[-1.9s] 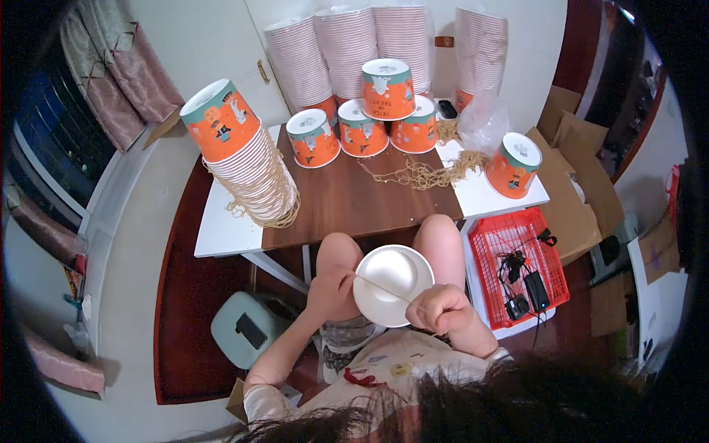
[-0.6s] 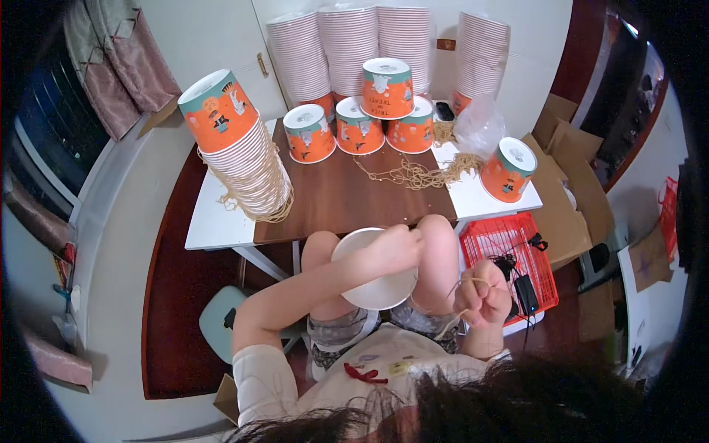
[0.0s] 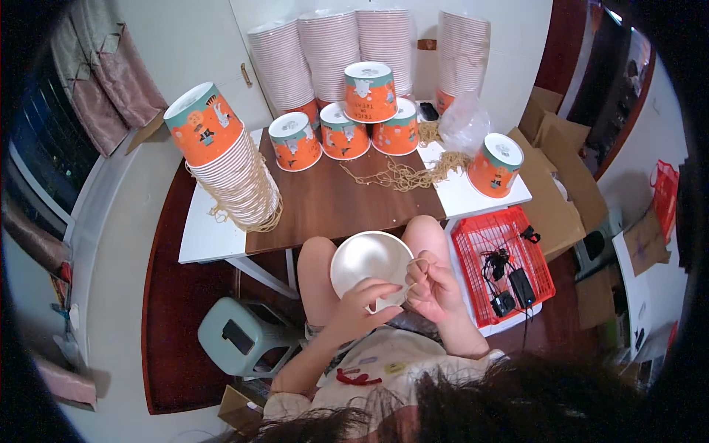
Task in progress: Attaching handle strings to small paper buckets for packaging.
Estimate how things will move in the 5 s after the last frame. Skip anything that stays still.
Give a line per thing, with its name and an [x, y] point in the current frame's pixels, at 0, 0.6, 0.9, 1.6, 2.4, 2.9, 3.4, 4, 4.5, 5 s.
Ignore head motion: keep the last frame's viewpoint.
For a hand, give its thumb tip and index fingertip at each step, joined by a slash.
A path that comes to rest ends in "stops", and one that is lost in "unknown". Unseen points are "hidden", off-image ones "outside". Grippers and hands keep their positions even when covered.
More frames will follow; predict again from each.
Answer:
tan handle string: [414, 271] [384, 301] [402, 291] [334, 276] [330, 270] [330, 269] [322, 268] [335, 259] [345, 246] [342, 245]
left hand: [395, 306]/[397, 291] [365, 313]/[357, 311] [352, 313]/[349, 308] [320, 287]/[318, 281] [316, 274]/[317, 268] [319, 273]/[317, 265] [294, 269]/[290, 268] [333, 264]/[331, 255] [336, 258]/[334, 257] [333, 268]/[331, 267]
right hand: [435, 264]/[427, 269] [409, 295]/[409, 292] [358, 319]/[354, 300] [334, 276]/[336, 273] [331, 270]/[332, 268] [331, 272]/[332, 266] [337, 281]/[338, 264] [338, 265]/[332, 264] [352, 254]/[350, 251] [348, 270]/[345, 267]

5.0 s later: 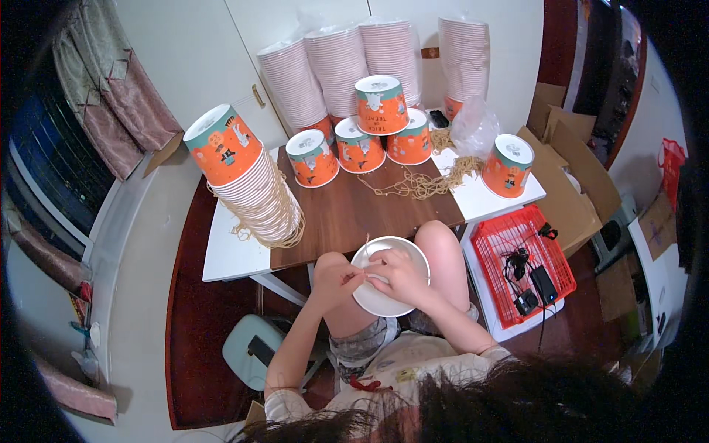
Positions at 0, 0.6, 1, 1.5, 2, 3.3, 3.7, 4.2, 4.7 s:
tan handle string: [367, 254] [378, 276] [379, 270] stops
left hand: [359, 277]/[357, 276] [353, 278]/[350, 276] [352, 272]/[350, 271] [350, 293]/[346, 285] [347, 291]/[345, 288] [351, 281]/[347, 279] [352, 279]/[348, 279] [353, 278]/[340, 280] [351, 281]/[338, 280]
right hand: [375, 277]/[371, 275] [350, 314]/[349, 309] [354, 281]/[355, 273] [358, 275]/[359, 273] stops

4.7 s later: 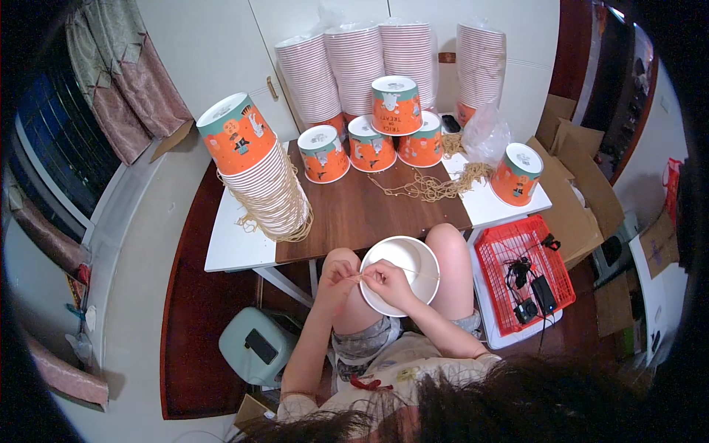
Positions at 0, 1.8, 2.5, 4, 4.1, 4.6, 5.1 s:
tan handle string: [390, 269] [395, 277] [395, 277] [396, 277] [395, 277] [369, 281] [368, 285]
left hand: [357, 279]/[345, 277] [355, 280]/[347, 270] [347, 283]/[341, 274] [359, 291]/[357, 286] stops
right hand: [364, 278]/[366, 275] [364, 282]/[366, 277] [364, 282]/[365, 278] [370, 292]/[371, 280] [371, 291]/[371, 276] [374, 286]/[372, 283] [377, 293]/[377, 292]

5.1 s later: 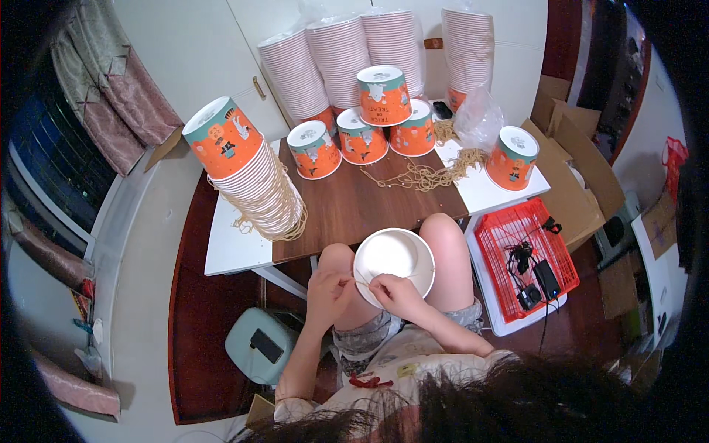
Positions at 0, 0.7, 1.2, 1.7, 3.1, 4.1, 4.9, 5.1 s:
tan handle string: [364, 280] [369, 284] [372, 286] [370, 288] [371, 296] stops
left hand: [350, 284]/[349, 280] [362, 294]/[364, 284] [362, 292]/[365, 292] [362, 294]/[366, 292] [365, 310]/[360, 307] [365, 298]/[366, 299] [367, 303]/[361, 307] [367, 304]/[363, 306]

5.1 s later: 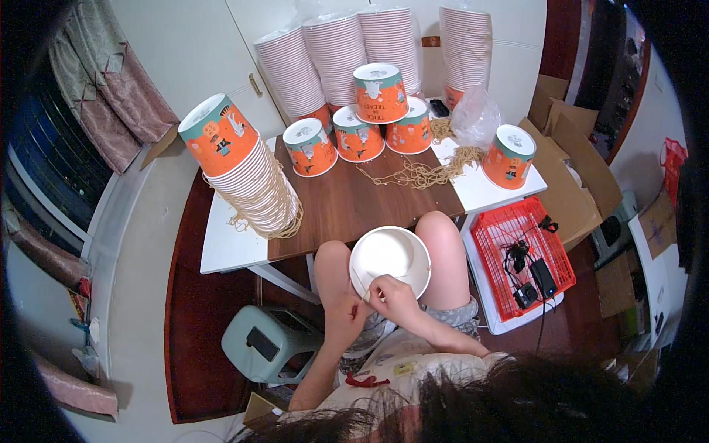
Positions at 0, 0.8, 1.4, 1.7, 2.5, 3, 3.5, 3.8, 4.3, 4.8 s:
tan handle string: [367, 295] [373, 302] [374, 302] [374, 301] [374, 300] [374, 301] [393, 324] [379, 318] [406, 317] [407, 320]
left hand: [363, 302]/[358, 305] [374, 317]/[378, 313] [383, 318]/[388, 317] [385, 317]/[390, 316] [387, 315]/[387, 315] [383, 313]/[383, 317] [361, 298]/[358, 300] [361, 305]/[364, 307] [360, 308]/[361, 312] [366, 314]/[363, 319]
right hand: [373, 294]/[377, 291] [393, 330]/[392, 321] [396, 325]/[396, 322] [396, 325]/[396, 322] [397, 326]/[396, 320] [398, 330]/[393, 326] [415, 349]/[406, 338] [386, 332]/[383, 311] [368, 331]/[368, 329] [373, 358]/[378, 354]

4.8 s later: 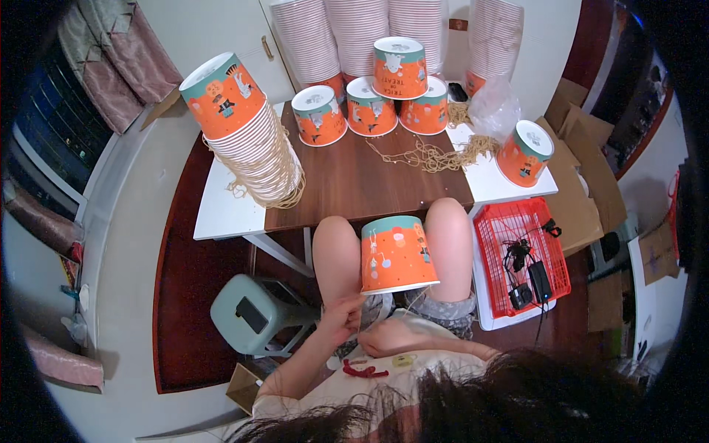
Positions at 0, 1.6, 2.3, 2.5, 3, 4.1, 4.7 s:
orange paper bucket: [397, 256] [328, 146] [197, 53] [206, 68] [218, 87] stops
tan handle string: [403, 308] [403, 221] [237, 95] [263, 107] [279, 133] hidden hidden
orange paper bucket: [400, 68] [400, 68] [400, 68] [400, 68] [400, 68] [371, 85] [399, 270]
left hand: [362, 297]/[358, 302] [298, 212]/[294, 215] [177, 91]/[175, 93] [186, 118]/[184, 111] [220, 63]/[211, 56] [318, 140]/[297, 105] [364, 277]/[366, 254]
right hand: [364, 343]/[370, 340] [387, 291]/[388, 282] [244, 131]/[242, 123] [253, 147]/[250, 138] [266, 170]/[259, 160] [394, 48]/[389, 46] [376, 155]/[381, 156]

